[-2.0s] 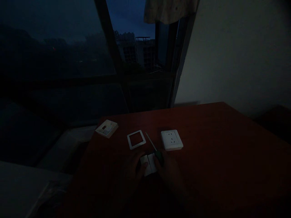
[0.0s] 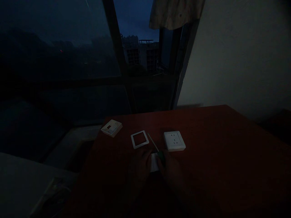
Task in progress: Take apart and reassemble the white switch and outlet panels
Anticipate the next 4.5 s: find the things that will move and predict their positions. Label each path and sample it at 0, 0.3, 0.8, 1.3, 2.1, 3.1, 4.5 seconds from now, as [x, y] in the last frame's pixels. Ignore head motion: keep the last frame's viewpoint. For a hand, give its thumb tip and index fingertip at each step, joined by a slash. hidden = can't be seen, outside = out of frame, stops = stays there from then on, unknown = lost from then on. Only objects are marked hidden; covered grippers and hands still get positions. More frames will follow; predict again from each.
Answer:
white double rocker switch: [152, 163] [152, 162] [152, 163] [152, 163] [152, 163] [153, 162] [108, 147]
white switch cover frame: [140, 139] [140, 139] [140, 139] [140, 139] [153, 162] [153, 162] [108, 147]
green-handled screwdriver: [160, 153] [159, 152] [159, 153] [160, 153] [166, 153] [165, 153] [174, 157]
left hand: [149, 155]/[153, 150] [149, 155]/[153, 150] [148, 154]/[153, 150] [143, 143]/[143, 134] [155, 175]/[157, 149] [156, 174]/[157, 149] [120, 142]/[112, 131]
right hand: [160, 158]/[160, 154] [159, 158]/[159, 153] [160, 157]/[159, 154] [160, 157]/[159, 156] [164, 157]/[162, 159] [165, 159]/[162, 159] [174, 162]/[171, 159]

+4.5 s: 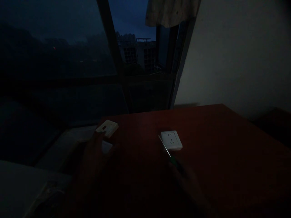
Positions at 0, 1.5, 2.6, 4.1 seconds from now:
white power outlet: [171, 140] [154, 150] [163, 156] [162, 155]
white outlet cover frame: [171, 140] [154, 150] [164, 155] [139, 143]
green-handled screwdriver: [171, 157] [182, 181] [179, 174] hidden
left hand: [116, 143]/[107, 132] [159, 160]/[154, 138] [168, 170]/[164, 143] [164, 166]/[157, 143]
right hand: [171, 163]/[168, 159] [188, 194]/[183, 178] [183, 184]/[178, 171] unknown

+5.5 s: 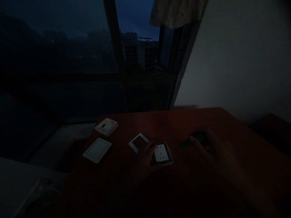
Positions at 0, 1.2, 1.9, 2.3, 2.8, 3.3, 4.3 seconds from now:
green-handled screwdriver: [183, 145] [172, 138] [175, 140] [174, 138] stops
right hand: [192, 140]/[192, 135] [174, 134]/[168, 123] [176, 131]/[179, 127] [179, 137]/[171, 128] [175, 134]/[171, 126] [174, 131]/[172, 128] [177, 129]/[170, 126]

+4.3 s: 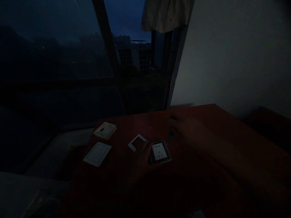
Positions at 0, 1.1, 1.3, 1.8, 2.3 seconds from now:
right hand: [172, 127]/[166, 125] [171, 126]/[161, 117] [170, 124]/[170, 122] [171, 128]/[171, 122] [171, 129]/[173, 123]

